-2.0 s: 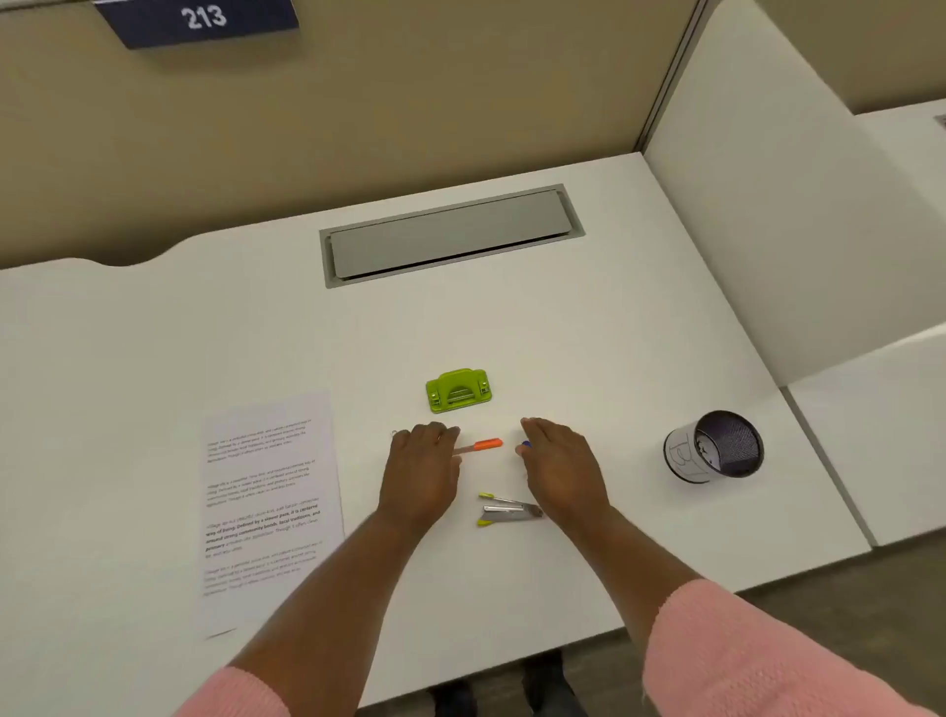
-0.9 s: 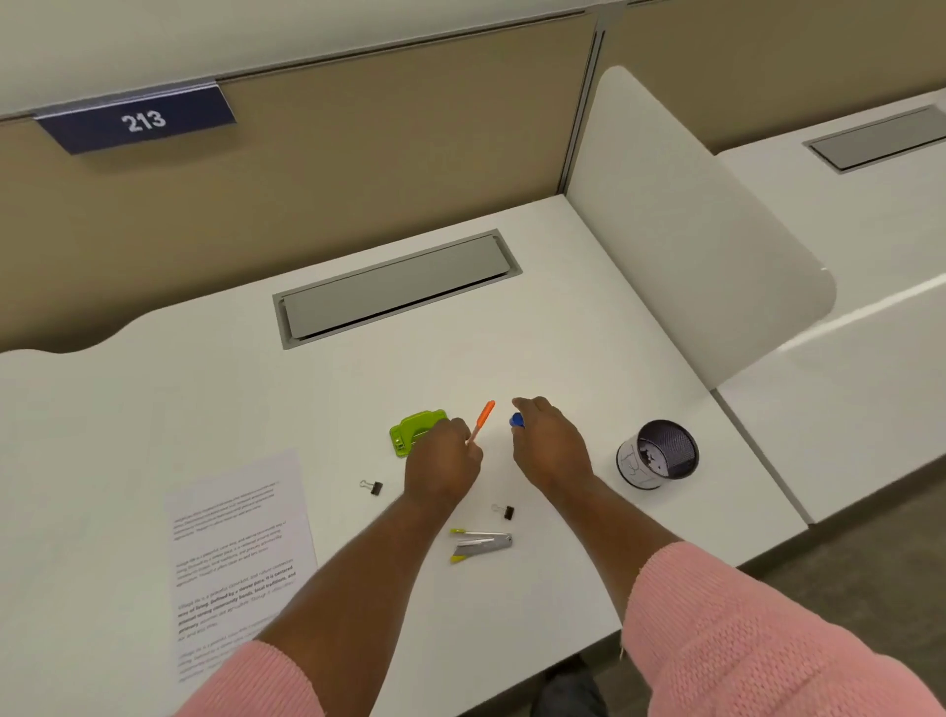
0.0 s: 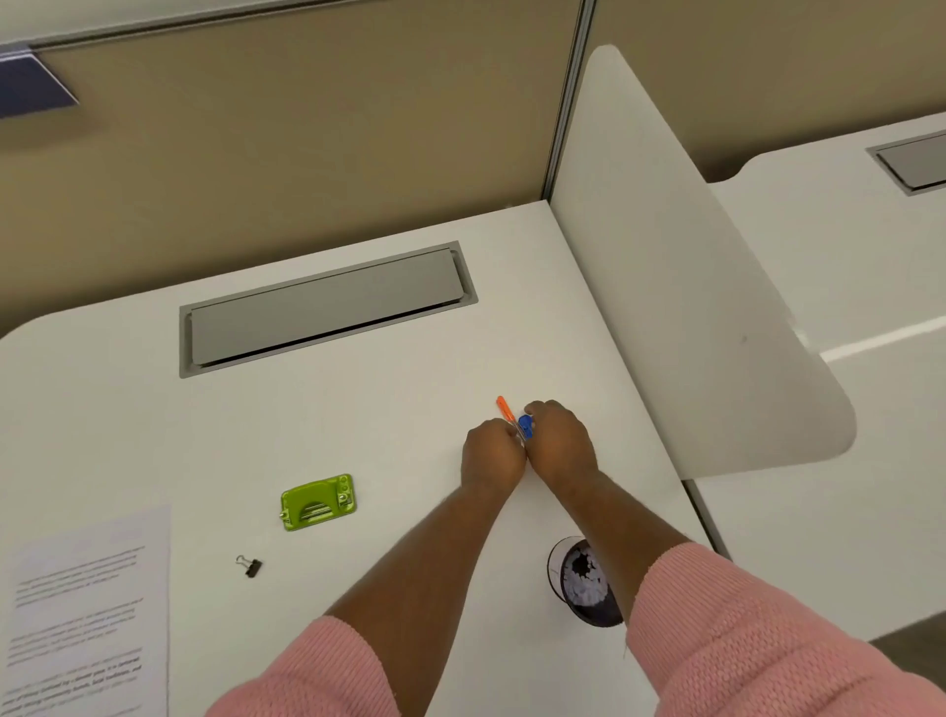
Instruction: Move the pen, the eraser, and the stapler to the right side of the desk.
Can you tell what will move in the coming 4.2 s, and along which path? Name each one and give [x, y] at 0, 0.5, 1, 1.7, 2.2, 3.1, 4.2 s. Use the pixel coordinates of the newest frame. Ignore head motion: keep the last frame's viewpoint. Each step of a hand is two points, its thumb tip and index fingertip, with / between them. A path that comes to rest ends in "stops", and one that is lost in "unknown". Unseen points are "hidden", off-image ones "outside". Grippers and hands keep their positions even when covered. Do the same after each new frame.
silver and yellow stapler: [385, 626] [385, 626] [385, 626] [385, 626] [369, 631] [417, 502] [543, 406]
black binder clip: [250, 566] [250, 566] [250, 566] [250, 566] [288, 554] [362, 531] hidden
left hand: [507, 445]/[517, 444] [488, 460]/[488, 438] [393, 570]/[381, 516] [243, 670]/[214, 606] [230, 599]/[247, 553] [365, 535]/[358, 527] [510, 411]/[495, 411]
right hand: [535, 436]/[532, 431] [534, 450]/[528, 416] [418, 554]/[440, 504] [311, 691]/[332, 620] [337, 676]/[337, 635] [399, 532]/[411, 493] [545, 408]/[562, 386]

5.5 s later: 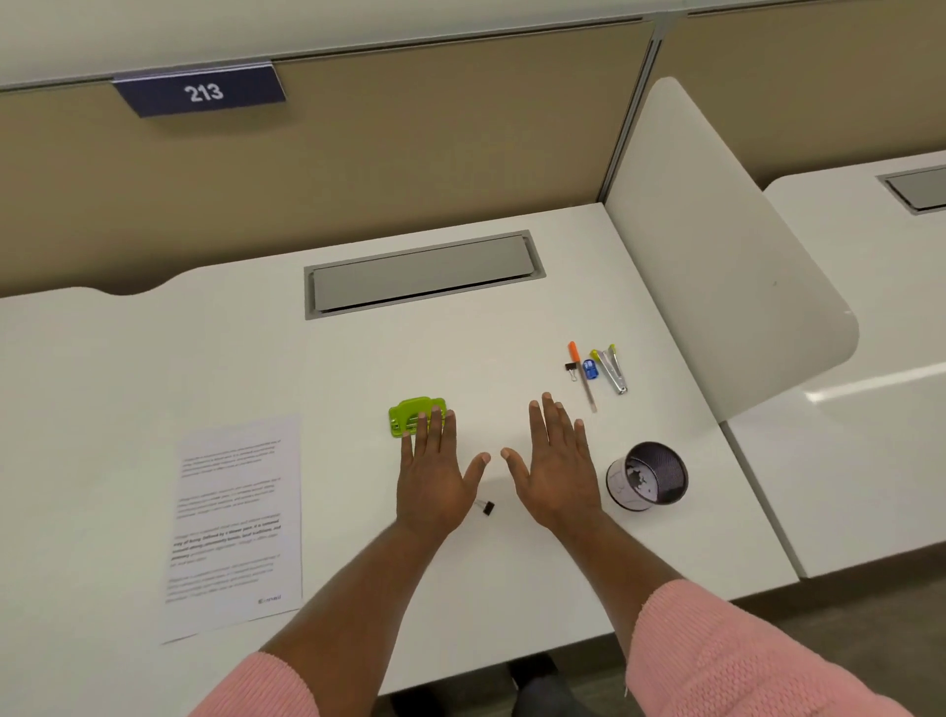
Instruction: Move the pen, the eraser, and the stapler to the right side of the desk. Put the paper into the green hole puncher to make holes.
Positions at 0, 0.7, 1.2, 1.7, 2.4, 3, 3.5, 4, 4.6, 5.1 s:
black binder clip: [486, 507] [479, 505] [497, 495] [553, 416] [628, 361] [629, 374] [629, 384] stops
left hand: [480, 456]/[442, 415] [457, 512]/[429, 469] [469, 492]/[452, 450] [538, 452]/[522, 411] [572, 428]/[550, 391] [573, 429]/[552, 390] [537, 432]/[505, 390] [429, 501]/[394, 454] [281, 576]/[238, 531] [204, 581]/[147, 563]
right hand: [508, 452]/[537, 410] [480, 524]/[487, 496] [505, 499]/[499, 488] [561, 419]/[553, 411] [638, 364]/[631, 359] [624, 367]/[625, 355] [560, 390]/[583, 354] [449, 482]/[474, 429] [305, 558]/[332, 495] [251, 579]/[266, 517]

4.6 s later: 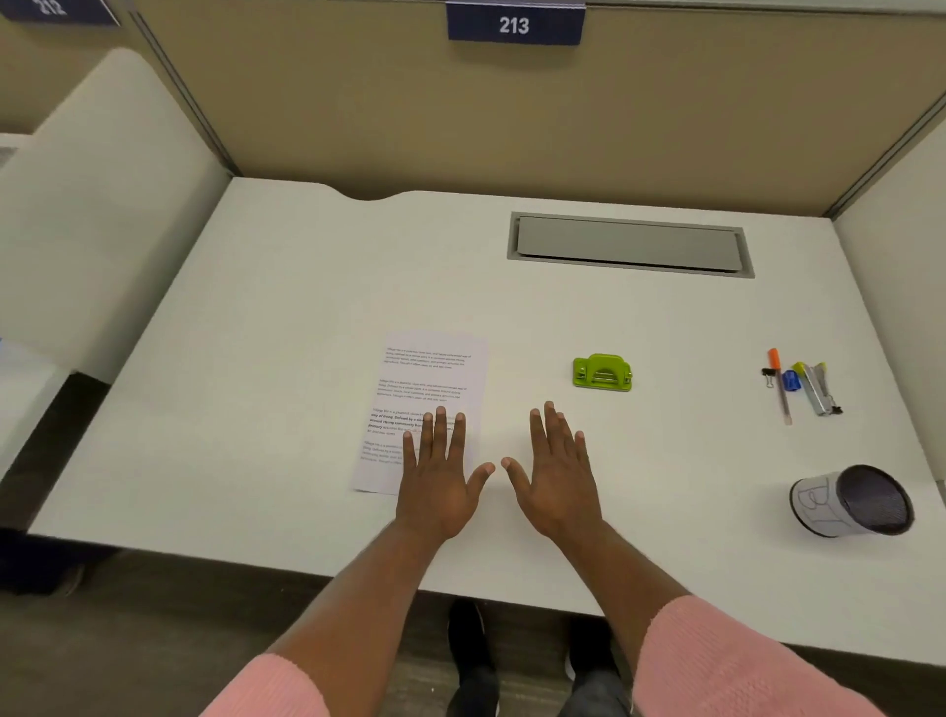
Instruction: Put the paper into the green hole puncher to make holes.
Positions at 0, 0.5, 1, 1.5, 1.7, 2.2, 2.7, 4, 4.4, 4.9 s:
printed paper sheets: [421, 409] [421, 409] [430, 413] [453, 435] [462, 450] [492, 494] [552, 493] [606, 451] stops
left hand: [483, 464]/[450, 415] [403, 449]/[359, 419] [389, 428]/[360, 419] [384, 448]/[392, 439] [393, 450]/[403, 442] [435, 451]/[451, 444] [499, 432]/[507, 431] [526, 383]/[541, 375] [522, 382]/[538, 373] [535, 383]/[541, 372]
right hand: [506, 457]/[535, 412] [446, 460]/[463, 414] [444, 475]/[457, 428] [478, 457]/[490, 427] [499, 452]/[512, 423] [549, 442]/[575, 416] [644, 448]/[642, 439] [711, 413]/[695, 383] [705, 410]/[691, 382] [701, 402]/[688, 377]

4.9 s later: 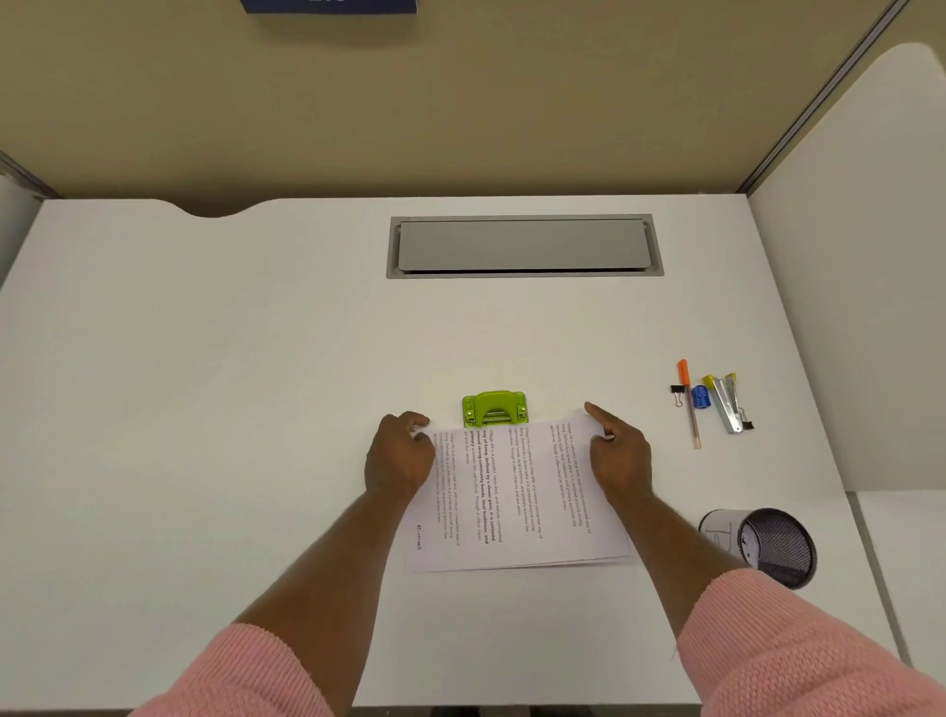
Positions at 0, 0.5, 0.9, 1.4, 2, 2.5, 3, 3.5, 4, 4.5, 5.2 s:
printed paper sheets: [513, 494] [520, 490] [516, 491] [517, 491] [511, 494] [510, 495] [509, 491] [506, 478] [513, 476] [510, 477] [492, 481]
left hand: [416, 438]/[426, 422] [476, 428]/[477, 384] [454, 425]/[479, 384] [455, 426]/[460, 402] [452, 417]/[449, 428] [454, 427]/[452, 439] [459, 420]/[465, 389] [455, 409]/[470, 391] [496, 426]/[488, 386] [494, 425]/[493, 387] [463, 465]/[429, 406]
right hand: [603, 441]/[590, 410] [603, 436]/[588, 402] [598, 436]/[586, 403] [582, 424]/[582, 403] [581, 428]/[571, 410] [577, 425]/[568, 411] [568, 413]/[568, 404] [566, 399]/[574, 391] [566, 394]/[568, 391] [574, 403]/[576, 402] [532, 417]/[537, 383]

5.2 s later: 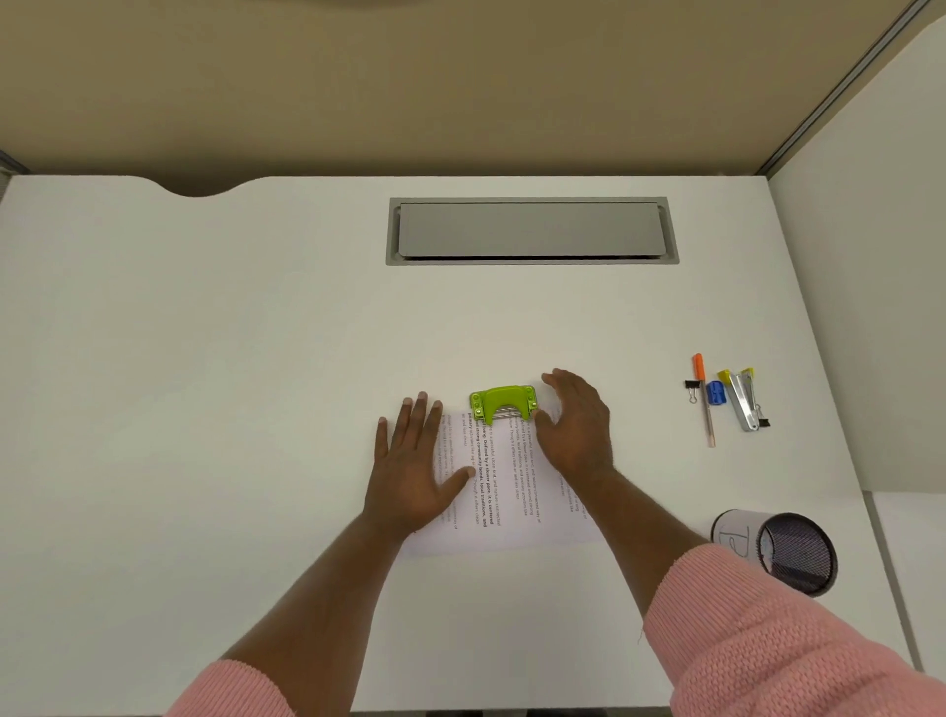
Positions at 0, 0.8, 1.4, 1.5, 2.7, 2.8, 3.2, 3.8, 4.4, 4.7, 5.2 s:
printed paper sheets: [500, 480] [506, 477] [506, 477] [506, 477] [506, 477] [506, 477] [506, 477] [510, 481] [511, 497] [511, 503] [512, 539]
green hole puncher: [504, 404] [499, 405] [484, 409] [484, 408] [482, 409] [483, 409] [504, 407] stops
left hand: [469, 466]/[433, 404] [506, 458]/[454, 392] [458, 444]/[434, 398] [458, 442]/[434, 398] [462, 443]/[436, 396] [462, 444]/[435, 396] [467, 438]/[442, 393] [486, 428]/[465, 409] [488, 439]/[466, 423] [483, 430]/[466, 425] [490, 473]/[488, 460]
right hand: [542, 415]/[547, 379] [515, 409]/[506, 380] [493, 357]/[498, 333] [486, 347]/[491, 325] [472, 345]/[487, 319] [475, 344]/[489, 320] [555, 392]/[558, 365] [544, 437]/[553, 386] [542, 455]/[550, 403] [542, 462]/[549, 414] [546, 467]/[538, 436]

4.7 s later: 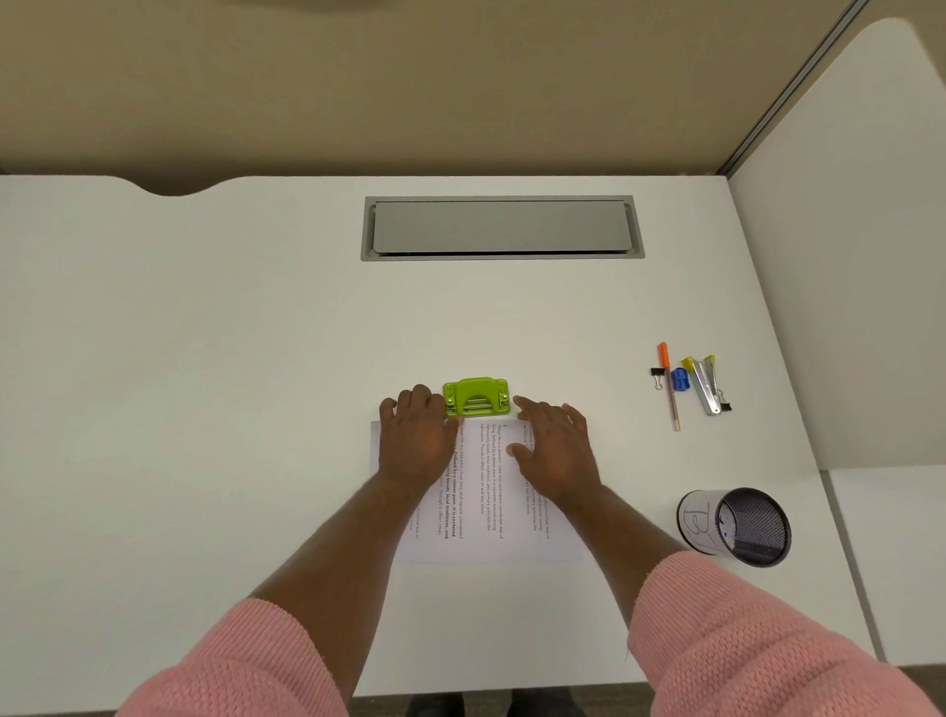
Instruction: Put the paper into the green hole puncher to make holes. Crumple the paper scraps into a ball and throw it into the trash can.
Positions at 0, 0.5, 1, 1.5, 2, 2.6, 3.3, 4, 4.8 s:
printed paper sheets: [483, 489] [484, 524] [471, 513] [474, 475] [464, 459] [478, 528] [491, 543] [422, 500] [302, 453]
left hand: [454, 417]/[438, 413] [462, 458]/[460, 447] [416, 471]/[419, 480] [397, 476]/[408, 474] [379, 495]/[390, 484] [398, 550]/[401, 513] [406, 586]/[408, 542] [329, 532]/[335, 516] [228, 453]/[228, 442]
right hand: [513, 448]/[519, 401] [517, 451]/[508, 422] [551, 469]/[602, 446] [520, 493]/[522, 482] [530, 489]/[535, 474] [556, 537]/[557, 537] [575, 569]/[561, 558] [517, 513]/[509, 520] [357, 448]/[363, 435]

